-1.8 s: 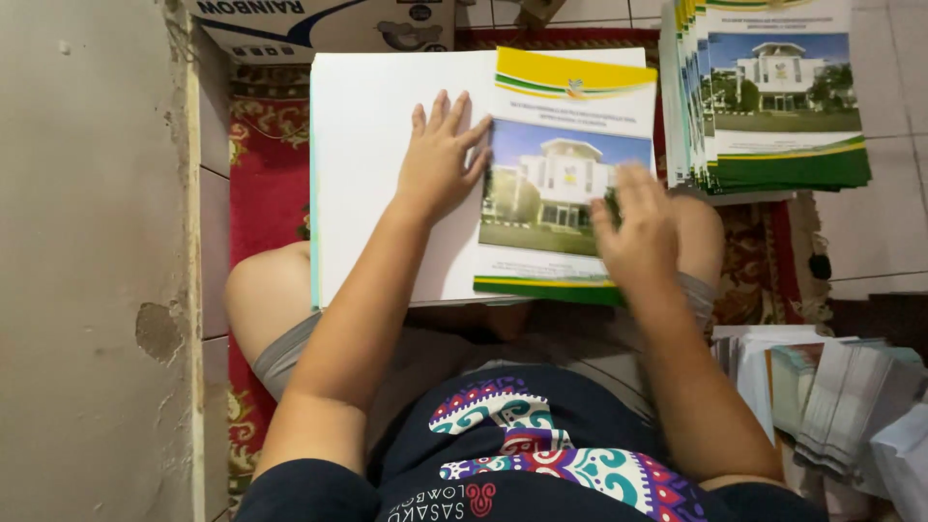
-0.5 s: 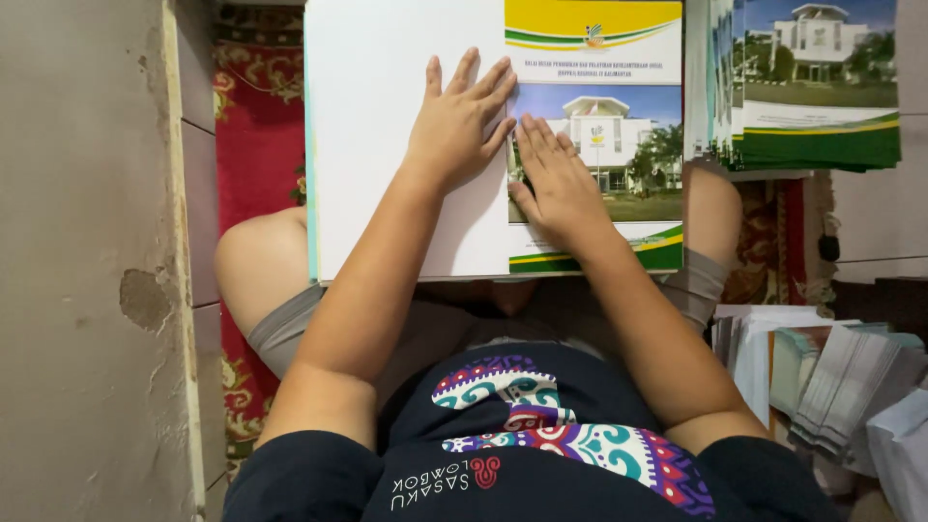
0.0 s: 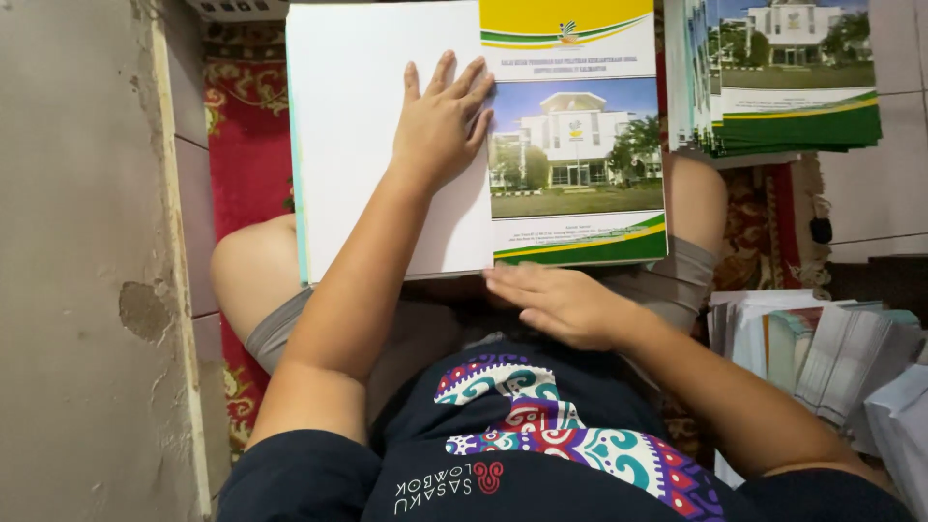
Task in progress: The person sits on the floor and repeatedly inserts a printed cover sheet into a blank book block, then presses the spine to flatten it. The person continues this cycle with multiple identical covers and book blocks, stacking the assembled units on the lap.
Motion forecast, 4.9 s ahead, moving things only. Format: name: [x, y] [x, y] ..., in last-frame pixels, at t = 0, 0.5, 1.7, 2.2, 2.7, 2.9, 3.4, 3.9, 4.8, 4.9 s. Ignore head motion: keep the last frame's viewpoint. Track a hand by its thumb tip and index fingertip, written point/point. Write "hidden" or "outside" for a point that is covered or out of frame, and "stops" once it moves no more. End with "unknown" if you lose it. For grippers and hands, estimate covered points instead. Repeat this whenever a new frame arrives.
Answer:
yellow and green printed cover with building photo: [573, 128] [568, 125] [561, 141] [562, 138] [569, 146] [560, 139] [563, 139] stops
left hand: [489, 112]/[491, 73] [494, 115]/[492, 76] [512, 124]/[490, 71] [536, 120]/[530, 75] [525, 38]/outside [543, 110]/[529, 63] [537, 103]/[518, 56] stops
right hand: [518, 308]/[489, 270] [619, 173]/[670, 145] outside [584, 68]/[637, 38] [588, 67]/[646, 38] [586, 67]/[641, 29] [543, 82]/[546, 32] [619, 62]/[658, 24] [523, 42]/outside [546, 24]/outside

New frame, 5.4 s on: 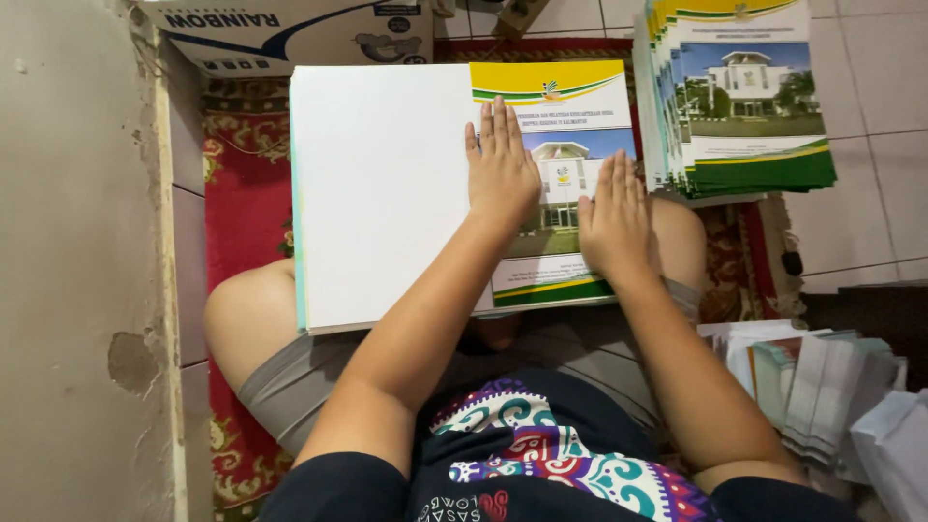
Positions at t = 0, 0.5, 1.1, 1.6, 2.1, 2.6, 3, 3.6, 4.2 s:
yellow and green printed cover with building photo: [555, 183] [560, 183] [559, 185] [560, 187] [561, 187] [561, 184] [577, 163] [481, 196] [476, 189]
left hand: [528, 153]/[508, 110] [508, 118]/[486, 72] [543, 181]/[532, 140] [537, 155]/[523, 108] [489, 262]/[490, 210] [499, 270]/[495, 219] [493, 264]/[494, 218] [388, 314]/[399, 267] [461, 187]/[469, 151]
right hand: [583, 199]/[611, 158] [581, 201]/[608, 161] [582, 200]/[611, 159] [583, 200]/[609, 160] [612, 205]/[636, 169] [631, 226]/[653, 199] [682, 198]/[664, 185] [475, 256]/[481, 208] [479, 247]/[477, 198]

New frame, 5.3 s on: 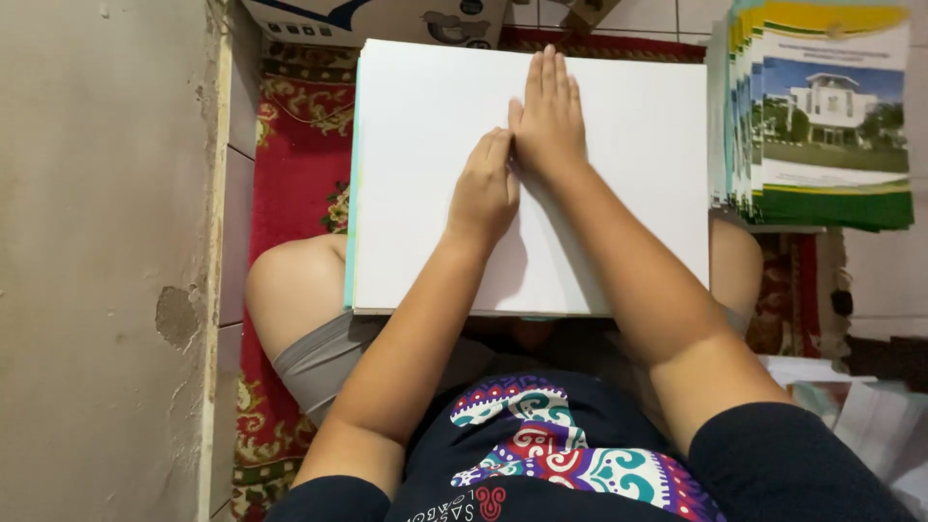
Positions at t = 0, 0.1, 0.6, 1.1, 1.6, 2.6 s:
left hand: [500, 167]/[514, 130] [496, 168]/[507, 127] [486, 166]/[484, 116] [488, 166]/[483, 117] [524, 170]/[523, 125] [575, 57]/[560, 15]
right hand: [516, 102]/[540, 58] [515, 81]/[541, 39] [516, 187]/[540, 141] [503, 94]/[526, 47] [623, 75]/[665, 49] [640, 162]/[689, 127]

